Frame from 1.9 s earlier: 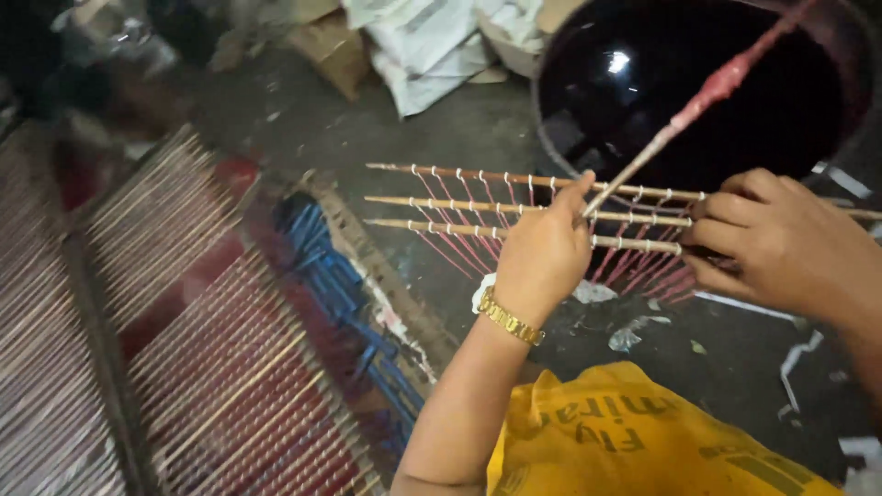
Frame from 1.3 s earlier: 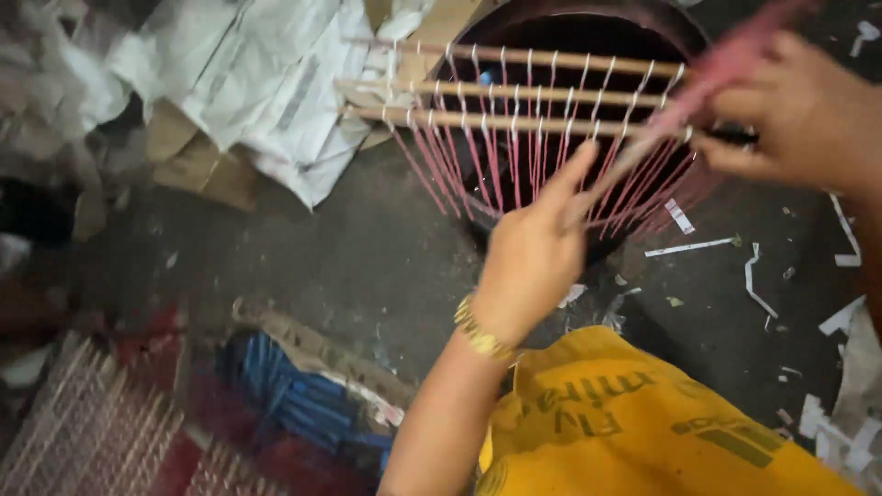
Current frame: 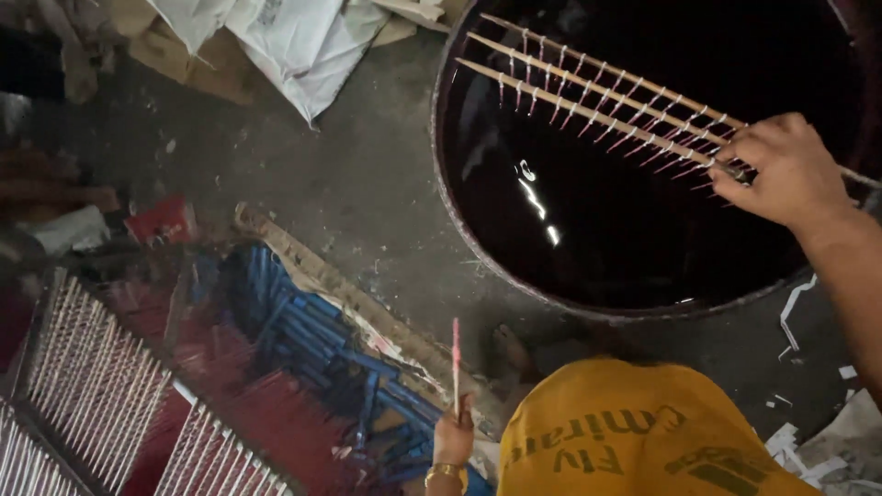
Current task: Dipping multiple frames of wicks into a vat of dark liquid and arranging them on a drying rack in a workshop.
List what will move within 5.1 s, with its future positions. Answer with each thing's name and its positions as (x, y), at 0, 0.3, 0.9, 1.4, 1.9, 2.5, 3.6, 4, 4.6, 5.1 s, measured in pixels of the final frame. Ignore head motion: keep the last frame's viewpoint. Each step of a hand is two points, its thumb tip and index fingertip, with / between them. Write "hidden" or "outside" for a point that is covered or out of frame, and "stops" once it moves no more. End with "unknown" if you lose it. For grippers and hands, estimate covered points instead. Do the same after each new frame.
wax-coated stick with pink tip: (456, 366) (458, 383) (438, 364) (470, 205) (531, 70) (547, 117) (602, 233) (438, 305) (442, 376) (433, 386)
three wooden rods with hanging wicks: (613, 103) (611, 105) (620, 86) (688, 15) outside (797, 47) outside (622, 80) (602, 99) (594, 94)
left hand: (468, 403)/(472, 394) (467, 424)/(477, 414) (458, 400)/(465, 403) (452, 287)/(458, 255) (478, 197)/(471, 155) (468, 248)/(487, 189) (527, 313)/(548, 278) (439, 365)/(438, 345) (451, 430)/(447, 419) (441, 445)/(436, 431)
right hand: (714, 174)/(720, 162) (699, 176)/(705, 164) (734, 150)/(742, 132) (881, 83)/outside outside outside outside (758, 174)/(776, 154) (695, 171)/(703, 164) (671, 174)/(676, 160)

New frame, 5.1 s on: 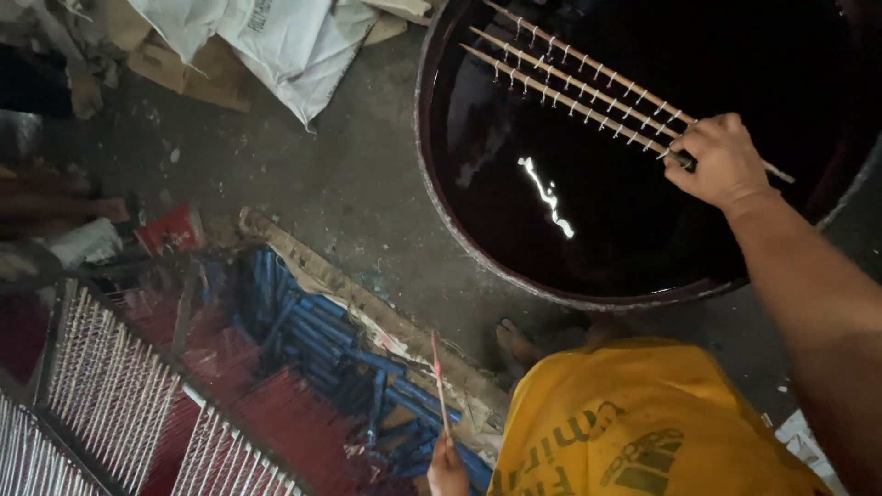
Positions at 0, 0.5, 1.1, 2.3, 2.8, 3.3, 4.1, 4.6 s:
wax-coated stick with pink tip: (440, 383) (444, 274) (522, 143) (265, 421) outside outside outside outside
three wooden rods with hanging wicks: (586, 85) (625, 74) (675, 35) hidden hidden (49, 489) outside (152, 475)
left hand: (449, 440)/(444, 427) (436, 347)/(441, 322) (491, 239)/(482, 206) (347, 447)/(330, 432) outside outside outside outside
right hand: (667, 163)/(672, 148) (779, 112)/(792, 97) (869, 64)/(881, 34) unknown

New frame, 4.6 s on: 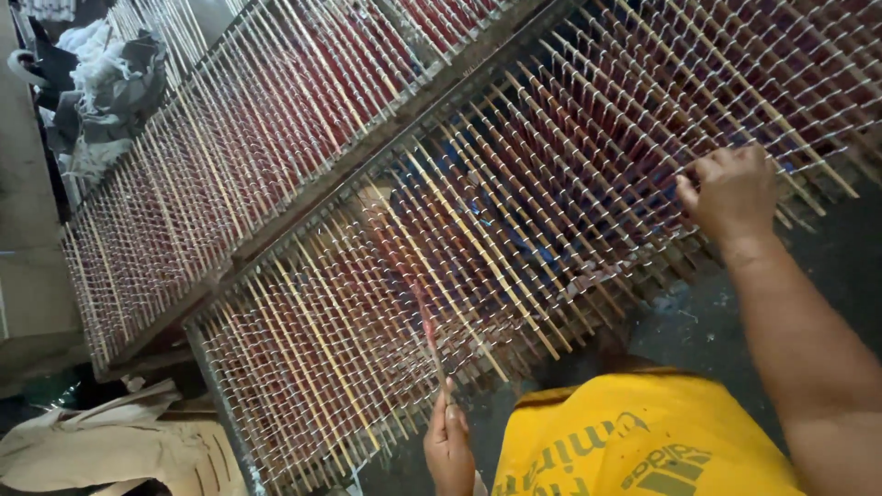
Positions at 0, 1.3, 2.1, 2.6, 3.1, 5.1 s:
wax-coated stick with pink tip: (430, 338) (455, 322) (445, 324) (438, 274) outside outside
yellow, orange and pale rods with hanging wicks: (710, 76) (710, 76) (688, 58) (844, 109) outside hidden
left hand: (449, 405)/(443, 381) (478, 392)/(472, 369) (464, 397)/(460, 374) (447, 366)/(461, 339) outside outside
right hand: (676, 178)/(700, 169) (732, 157)/(733, 153) (727, 144)/(743, 147) outside outside unknown

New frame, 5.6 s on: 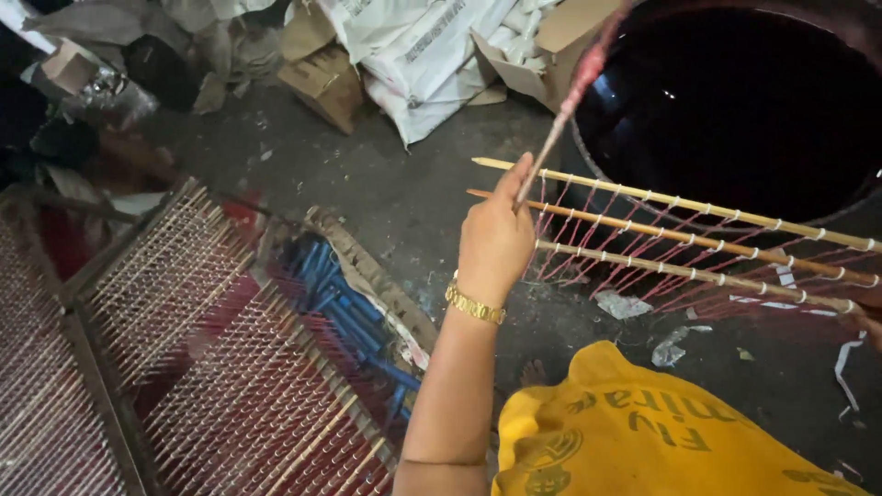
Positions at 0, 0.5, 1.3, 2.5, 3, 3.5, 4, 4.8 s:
wax-coated stick with pink tip: (576, 94) (688, 112) outside (385, 129) (370, 82) (435, 210) (529, 337) (552, 332)
yellow, orange and pale rods with hanging wicks: hidden (682, 252) (662, 212) (630, 257) (632, 215) (770, 0) (800, 17) (715, 87)
left hand: (522, 205)/(534, 156) (586, 224)/(614, 173) (687, 263)/(722, 204) (465, 174)/(484, 175) (467, 135)/(478, 132) (481, 275)/(489, 247) (557, 380)/(556, 375) (576, 363)/(580, 365)

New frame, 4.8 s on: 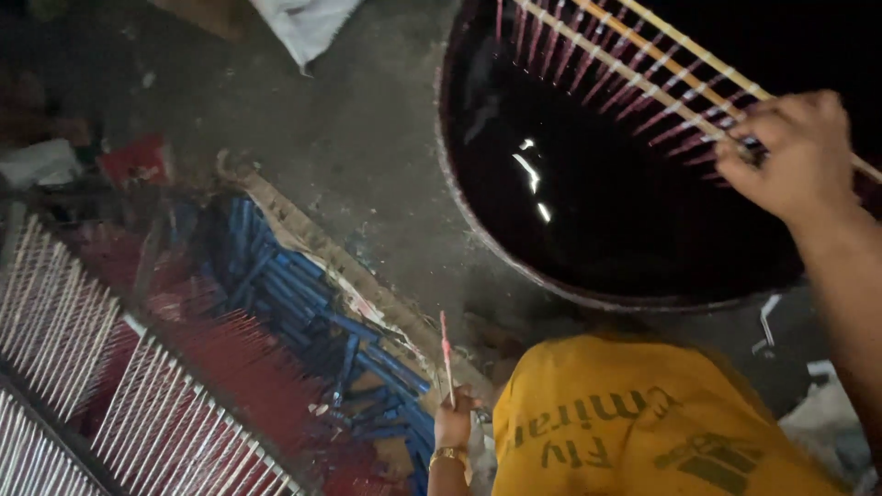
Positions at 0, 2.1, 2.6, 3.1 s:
wax-coated stick with pink tip: (446, 355) (483, 157) (426, 156) (510, 212)
yellow, orange and pale rods with hanging wicks: (641, 62) hidden hidden outside
left hand: (464, 395)/(474, 387) (458, 272)/(444, 233) (418, 275)/(403, 237) (464, 329)/(467, 283)

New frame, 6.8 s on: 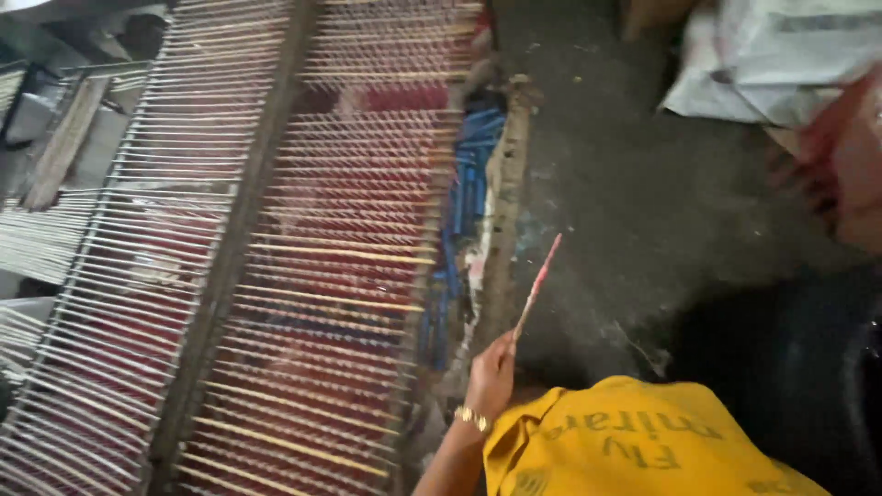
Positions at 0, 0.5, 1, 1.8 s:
wax-coated stick with pink tip: (537, 285) (379, 302) (343, 260) (353, 251)
yellow, orange and pale rods with hanging wicks: hidden hidden (393, 25) (345, 42)
left hand: (511, 347)/(518, 329) (389, 373)/(395, 354) (371, 308)/(369, 296) (382, 276)/(381, 273)

